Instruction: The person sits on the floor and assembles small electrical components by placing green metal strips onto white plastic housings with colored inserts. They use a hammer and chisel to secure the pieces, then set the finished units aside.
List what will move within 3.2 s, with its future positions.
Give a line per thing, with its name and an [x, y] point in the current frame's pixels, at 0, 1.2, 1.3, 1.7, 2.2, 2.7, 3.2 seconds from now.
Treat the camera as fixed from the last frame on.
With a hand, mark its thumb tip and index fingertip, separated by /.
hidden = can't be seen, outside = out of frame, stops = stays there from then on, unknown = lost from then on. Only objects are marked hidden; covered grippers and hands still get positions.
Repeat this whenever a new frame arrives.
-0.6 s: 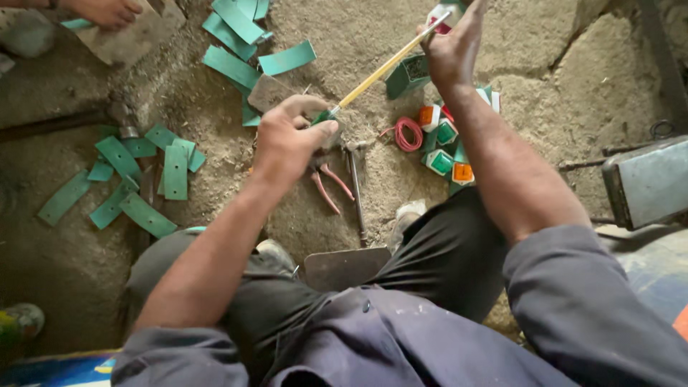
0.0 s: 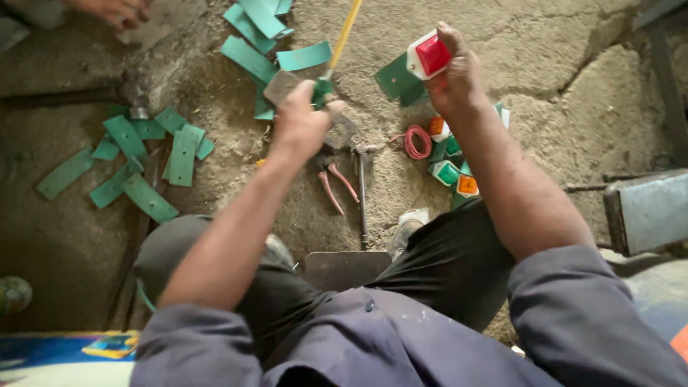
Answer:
long yellow screwdriver with green handle: [340, 45] [371, 23] [401, 31] [409, 54] [422, 57] [409, 75] [410, 81]
white housing with red insert and green strip: [427, 57] [424, 42] [464, 17] outside outside outside outside
left hand: [341, 102]/[327, 103] [336, 95]/[322, 72] [343, 110]/[333, 80] [360, 109]/[357, 82] [367, 111]/[365, 83] [360, 108]/[368, 116] [360, 107]/[364, 118]
right hand: [442, 29]/[437, 30] [399, 60]/[420, 26] [431, 30]/[460, 3] [470, 1]/outside outside [469, 2]/outside outside

